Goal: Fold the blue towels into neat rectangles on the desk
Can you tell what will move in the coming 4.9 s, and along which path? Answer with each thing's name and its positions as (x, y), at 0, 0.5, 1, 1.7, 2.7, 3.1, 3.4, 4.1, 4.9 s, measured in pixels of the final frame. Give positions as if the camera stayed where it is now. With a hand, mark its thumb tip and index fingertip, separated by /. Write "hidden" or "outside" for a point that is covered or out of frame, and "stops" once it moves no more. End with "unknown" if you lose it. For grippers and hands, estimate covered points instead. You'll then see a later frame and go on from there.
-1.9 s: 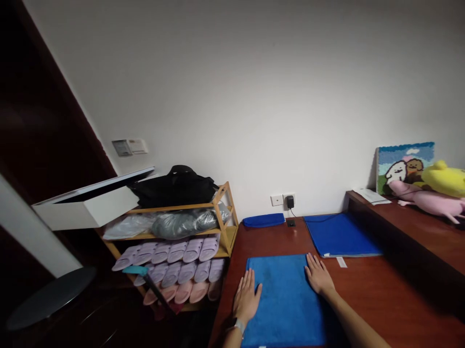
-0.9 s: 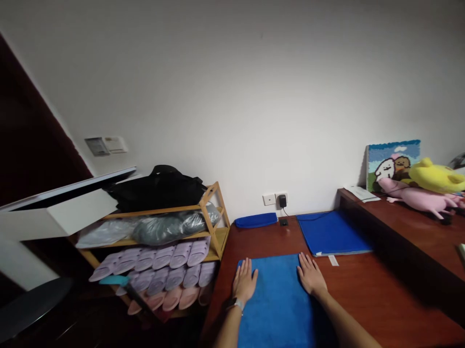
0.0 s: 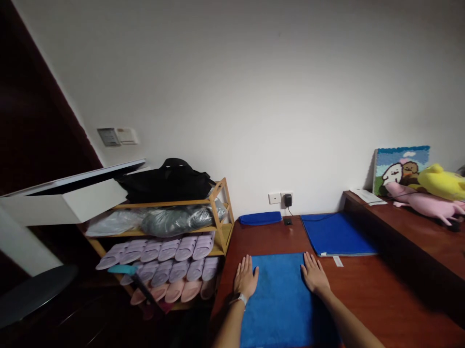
left hand: (256, 267)/(252, 255) (292, 266)/(287, 253) (283, 268)/(277, 256) (259, 263)/(254, 255) (300, 265)/(296, 255) (256, 262)/(252, 253) (255, 262)/(251, 253) (300, 268)/(296, 258) (256, 269)/(251, 256)

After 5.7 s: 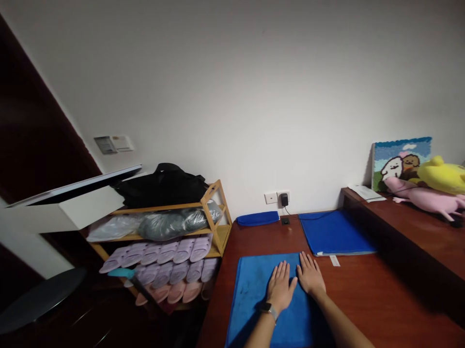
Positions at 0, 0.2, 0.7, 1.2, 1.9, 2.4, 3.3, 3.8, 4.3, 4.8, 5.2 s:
left hand: (295, 278)/(291, 263) (276, 279)/(271, 264) (255, 281)/(251, 268) (255, 281)/(251, 268) (300, 293)/(295, 275) (258, 300)/(251, 282) (306, 311)/(301, 285) (260, 319)/(253, 296) (253, 321)/(246, 299) (279, 327)/(277, 304) (303, 347)/(300, 322)
right hand: (299, 266)/(301, 254) (299, 265)/(301, 253) (299, 266)/(301, 254) (304, 290)/(307, 274) (304, 290)/(305, 273) (304, 289)/(306, 272) (310, 312)/(309, 291) (309, 310)/(311, 290) (313, 321)/(312, 298) (314, 333)/(312, 309) (315, 334)/(310, 311)

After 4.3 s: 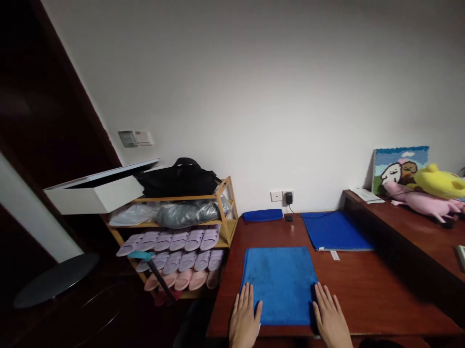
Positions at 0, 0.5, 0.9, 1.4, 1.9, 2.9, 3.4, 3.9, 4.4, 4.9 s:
left hand: (259, 302)/(252, 283) (283, 307)/(281, 287) (304, 325)/(302, 303) (249, 317)/(248, 300) unknown
right hand: (313, 304)/(313, 286) (313, 315)/(312, 295) (315, 316)/(310, 296) (313, 314)/(312, 294) (313, 313)/(312, 294) (314, 314)/(312, 295) (306, 282)/(307, 269) (306, 282)/(307, 268) (306, 280)/(308, 268) (302, 266)/(305, 255)

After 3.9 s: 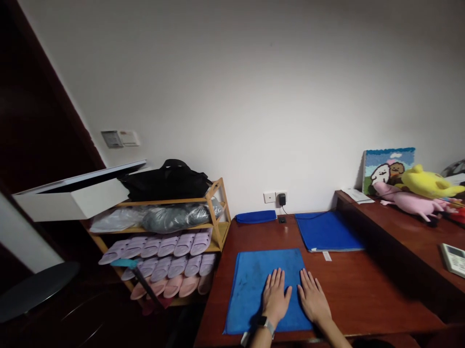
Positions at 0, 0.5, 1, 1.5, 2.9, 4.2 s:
left hand: (289, 287)/(284, 271) (252, 289)/(244, 275) (256, 285)/(249, 271) (271, 275)/(266, 262) (277, 263)/(273, 252) (235, 280)/(237, 266)
right hand: (299, 287)/(301, 272) (299, 285)/(301, 271) (295, 270)/(298, 259) (295, 270)/(298, 258) (294, 261)/(295, 250) (313, 254)/(315, 244)

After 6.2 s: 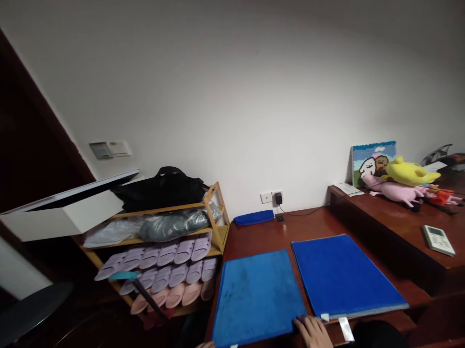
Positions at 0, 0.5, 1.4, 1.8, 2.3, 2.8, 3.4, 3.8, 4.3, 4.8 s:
light blue towel: (259, 295) (251, 308) (325, 223) (336, 268) (337, 264) (368, 280) (340, 215) (340, 266) stops
right hand: (303, 331)/(292, 319) (311, 292)/(301, 284) (370, 200)/(366, 202) (395, 282)/(391, 284) (398, 278)/(390, 275) (422, 232)/(409, 223) (397, 213)/(389, 212) (395, 289)/(389, 290) (397, 295)/(390, 294) (361, 283)/(355, 269)

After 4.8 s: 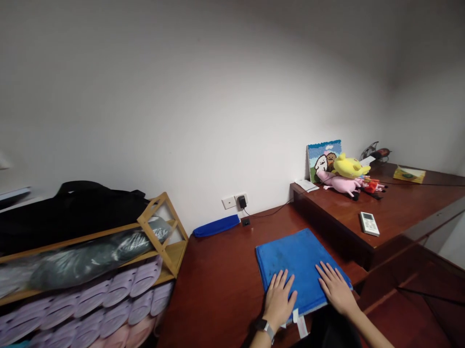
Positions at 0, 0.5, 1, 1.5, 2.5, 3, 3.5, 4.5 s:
light blue towel: (299, 268) (297, 270) (262, 284) (251, 287) (251, 293) stops
left hand: (296, 291)/(295, 274) (296, 296)/(294, 277) (253, 313)/(257, 292) (242, 310)/(245, 294) (225, 338)/(217, 318) (229, 328)/(223, 305) (263, 296)/(255, 280) (221, 312)/(212, 299)
right hand: (318, 279)/(314, 266) (314, 264)/(311, 255) (284, 274)/(284, 261) (281, 288)/(282, 272) (285, 300)/(286, 282) (286, 301)/(285, 283) (286, 302)/(286, 284) (275, 271)/(276, 258)

